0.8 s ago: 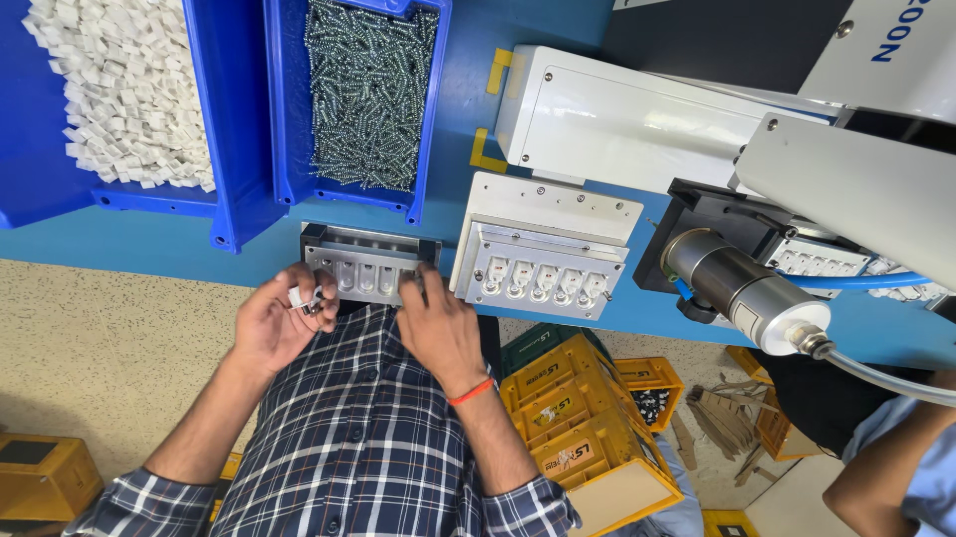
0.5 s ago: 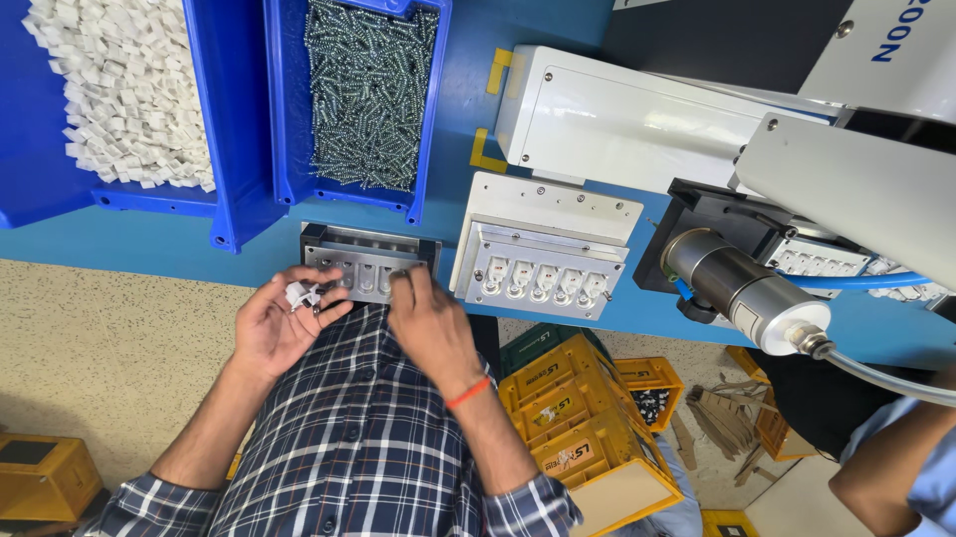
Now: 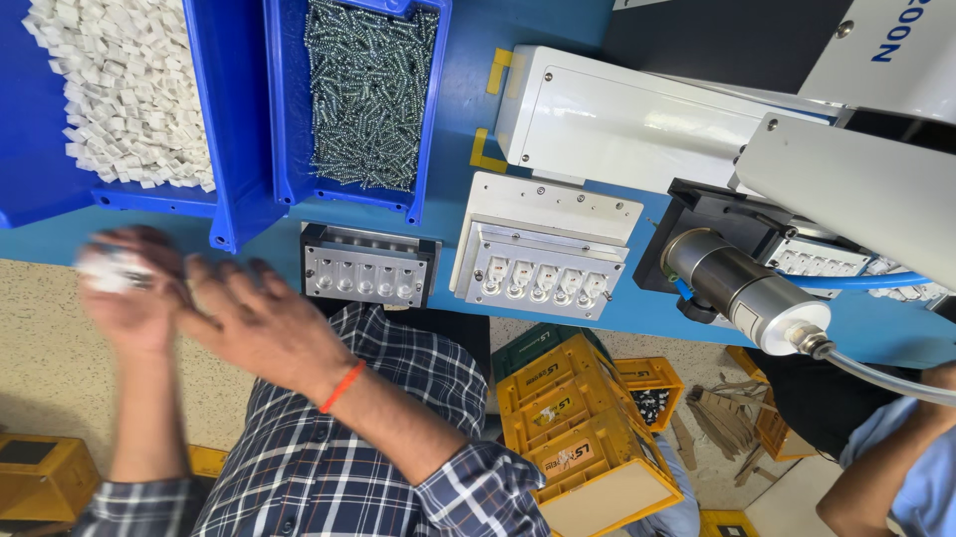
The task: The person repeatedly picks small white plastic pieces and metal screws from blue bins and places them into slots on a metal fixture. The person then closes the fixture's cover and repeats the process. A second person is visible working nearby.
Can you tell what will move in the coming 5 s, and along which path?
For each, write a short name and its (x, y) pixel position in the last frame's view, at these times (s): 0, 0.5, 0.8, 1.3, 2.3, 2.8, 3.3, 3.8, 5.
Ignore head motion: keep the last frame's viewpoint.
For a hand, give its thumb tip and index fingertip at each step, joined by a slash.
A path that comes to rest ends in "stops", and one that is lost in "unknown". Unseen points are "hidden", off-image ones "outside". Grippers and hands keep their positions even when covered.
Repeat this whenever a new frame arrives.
metal fixture plate with empty slots: (366, 277) (365, 277) (443, 331) (671, 306) (702, 315) stops
metal fixture plate with white pieces: (541, 279) (541, 279) (541, 279) (544, 281) (341, 310) (368, 281) stops
metal fixture plate with white pieces: (819, 261) (819, 261) (819, 261) (819, 261) (828, 268) (567, 317) (543, 286) stops
left hand: (106, 263)/(127, 265) (35, 222)/(49, 231) (169, 286)/(172, 286) (537, 303)/(566, 246) (349, 344)/(353, 279) (367, 311)/(381, 250) (447, 335)/(485, 323) (412, 329)/(410, 304) (339, 143)/(361, 135)
right hand: (211, 309)/(181, 287) (367, 271)/(356, 235) (442, 346)/(445, 306) (649, 328)/(670, 295) (822, 297)/(833, 272) (564, 335)/(580, 282) (526, 332)/(537, 252) (769, 196)/(812, 176) (569, 350)/(590, 331)

